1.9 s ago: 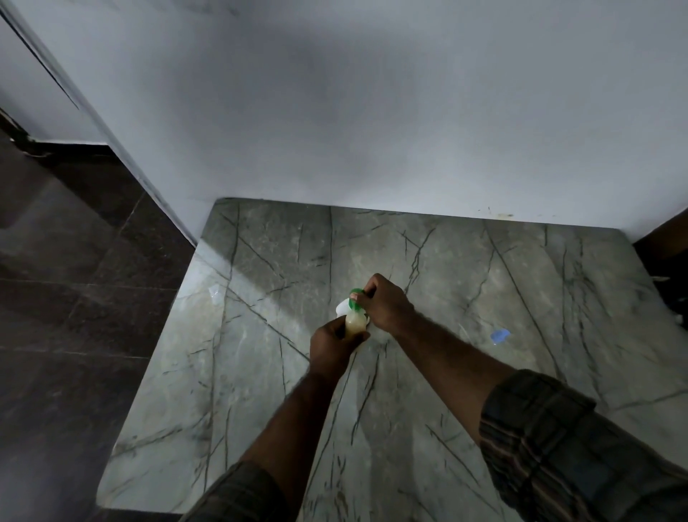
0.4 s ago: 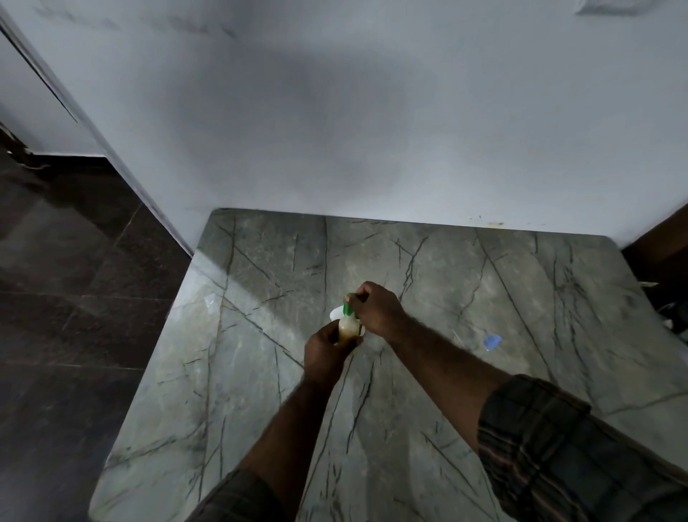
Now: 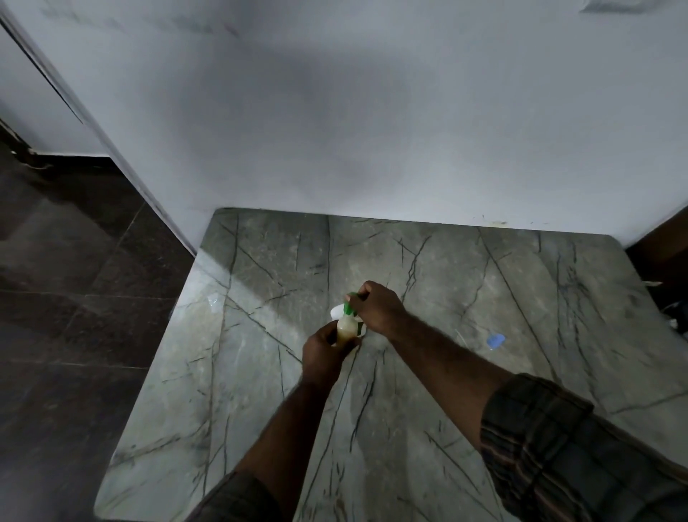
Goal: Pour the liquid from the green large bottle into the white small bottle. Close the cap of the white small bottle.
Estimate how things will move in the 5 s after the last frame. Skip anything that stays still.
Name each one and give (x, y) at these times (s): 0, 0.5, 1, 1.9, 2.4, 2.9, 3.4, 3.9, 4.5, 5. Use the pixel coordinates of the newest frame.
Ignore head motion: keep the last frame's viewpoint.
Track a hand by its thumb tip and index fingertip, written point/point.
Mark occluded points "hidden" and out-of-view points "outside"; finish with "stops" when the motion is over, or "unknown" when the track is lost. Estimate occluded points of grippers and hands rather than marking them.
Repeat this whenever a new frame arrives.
small bottle of yellow liquid (white-capped): (347, 329) (347, 331) (353, 342) (382, 347) (389, 348) (389, 347) (391, 350) stops
white spray cap with tube: hidden hidden (482, 365) (447, 328) (434, 312) (422, 316) (401, 335) stops
left hand: (360, 340)/(346, 322) (360, 342)/(347, 324) (368, 355)/(356, 336) (396, 359)/(387, 337) (403, 360)/(395, 338) (404, 359)/(395, 338) (406, 361)/(394, 338) (402, 361)/(394, 341) stops
right hand: (347, 294)/(359, 300) (378, 279)/(381, 295) (482, 366)/(494, 370) (441, 332)/(441, 322) (428, 313)/(429, 312) (416, 319)/(415, 315) (407, 337)/(395, 333) (402, 341)/(388, 334) (387, 341)/(402, 327) (399, 345)/(397, 334)

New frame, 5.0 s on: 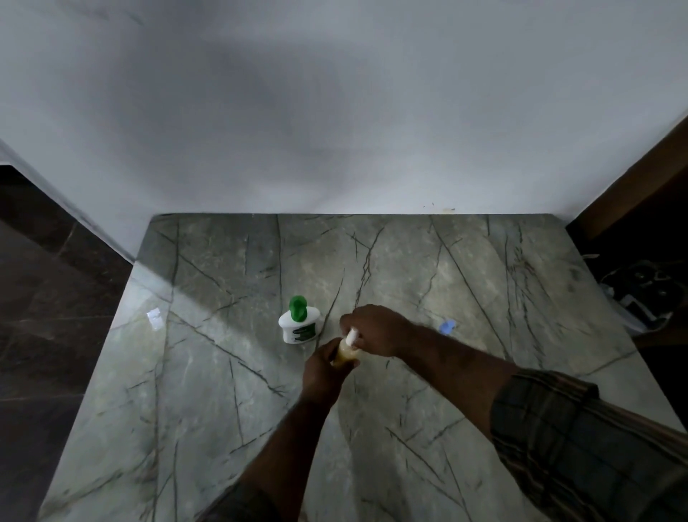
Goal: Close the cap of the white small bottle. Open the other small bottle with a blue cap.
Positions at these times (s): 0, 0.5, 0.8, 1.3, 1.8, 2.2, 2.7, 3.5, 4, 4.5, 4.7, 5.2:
small bottle of yellow liquid (white-capped): (346, 353) (345, 352) (348, 353) (353, 338) (362, 330) stops
white spray cap with tube: (351, 338) (352, 336) (353, 337) (363, 322) (367, 318) stops
small clear bottle (blue-capped): (438, 338) (438, 338) (438, 338) (438, 338) (438, 338) (438, 338) (414, 349) (372, 369) (334, 386) (338, 379) (341, 375) (341, 372)
blue spray cap with tube: (447, 326) (447, 326) (447, 326) (447, 326) (447, 326) (447, 326) (442, 320) (384, 348) (340, 370) (341, 363) (347, 360) (362, 346)
left hand: (359, 363)/(352, 342) (361, 360)/(353, 340) (362, 363)/(361, 346) (364, 348)/(358, 328) (344, 368)/(325, 341) (354, 373)/(340, 347) (387, 378)/(377, 357) (389, 378)/(384, 351) (349, 393)/(348, 384) (347, 386)/(345, 371) (354, 381)/(351, 370) (354, 381)/(353, 368)
right hand: (351, 344)/(349, 333) (354, 340)/(353, 332) (345, 342)/(353, 333) (355, 321)/(361, 326) (356, 336)/(362, 319) (369, 340)/(377, 307) (435, 334)/(435, 311) (374, 357)/(380, 351) (341, 376)/(340, 365) (329, 377)/(338, 358) (346, 364)/(347, 362) (363, 347)/(356, 349)

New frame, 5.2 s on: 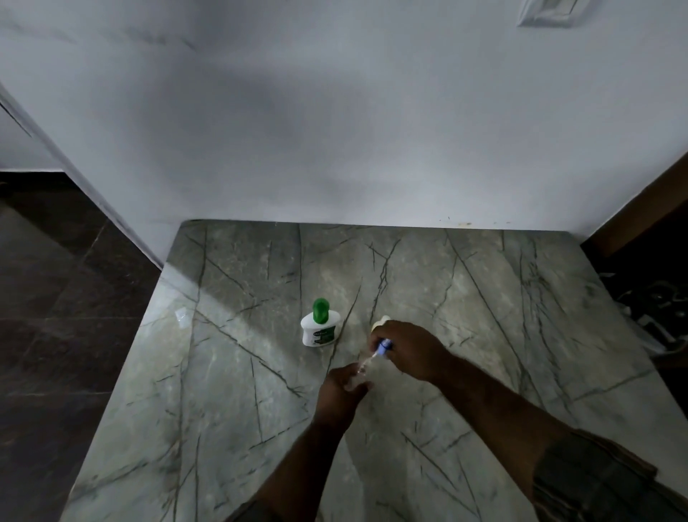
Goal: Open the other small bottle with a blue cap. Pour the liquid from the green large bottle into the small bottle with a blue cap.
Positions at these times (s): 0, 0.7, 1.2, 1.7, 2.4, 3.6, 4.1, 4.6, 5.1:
small clear bottle (blue-capped): (359, 375) (324, 379) (320, 362) (315, 341) stops
left hand: (372, 384)/(371, 371) (336, 390)/(326, 377) (331, 371)/(319, 357) (325, 343)/(316, 333) (323, 341)/(321, 332) (329, 349)/(320, 334) stops
right hand: (383, 350)/(376, 351) (375, 355)/(382, 363) (372, 351)/(380, 358) (322, 303)/(323, 299) (317, 310)/(320, 304) stops

